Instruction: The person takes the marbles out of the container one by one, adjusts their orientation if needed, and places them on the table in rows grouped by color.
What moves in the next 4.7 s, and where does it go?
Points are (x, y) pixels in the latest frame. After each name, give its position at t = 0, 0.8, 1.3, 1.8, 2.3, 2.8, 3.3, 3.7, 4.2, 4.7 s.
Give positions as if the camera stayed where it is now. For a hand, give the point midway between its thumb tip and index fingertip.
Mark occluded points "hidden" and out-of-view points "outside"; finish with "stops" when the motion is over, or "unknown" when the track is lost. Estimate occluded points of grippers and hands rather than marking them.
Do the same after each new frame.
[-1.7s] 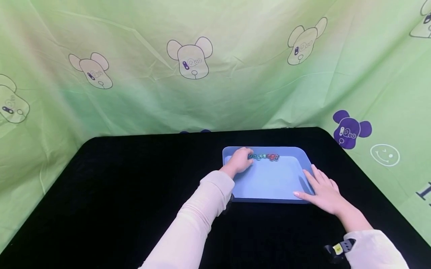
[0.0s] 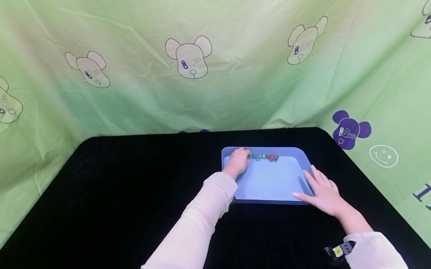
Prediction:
green glass marble: (249, 157) (249, 157) (245, 154) (241, 152) (231, 151) (220, 150) (212, 151) (208, 152) stops
left hand: (262, 157) (260, 157) (256, 154) (253, 153) (243, 152) (233, 151) (224, 151) (220, 151) (220, 153) (220, 155)

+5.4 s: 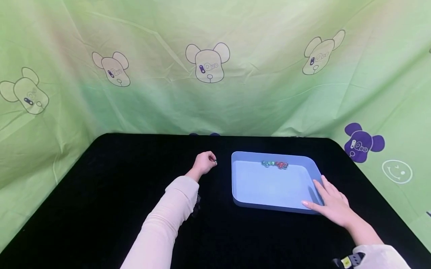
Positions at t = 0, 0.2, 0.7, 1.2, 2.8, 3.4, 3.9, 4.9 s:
left hand: (227, 161) (227, 162) (227, 162) (228, 162) (248, 155) (260, 157) (267, 159) (278, 158)

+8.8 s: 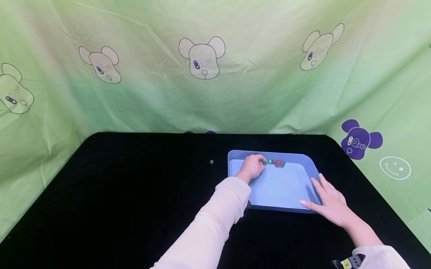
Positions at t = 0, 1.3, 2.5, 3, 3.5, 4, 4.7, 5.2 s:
green glass marble: (264, 163) (262, 164) (260, 163) (249, 160) (236, 156) (225, 156) (209, 159) (204, 158)
left hand: (276, 163) (275, 165) (271, 163) (261, 161) (248, 157) (237, 157) (222, 160) (216, 160)

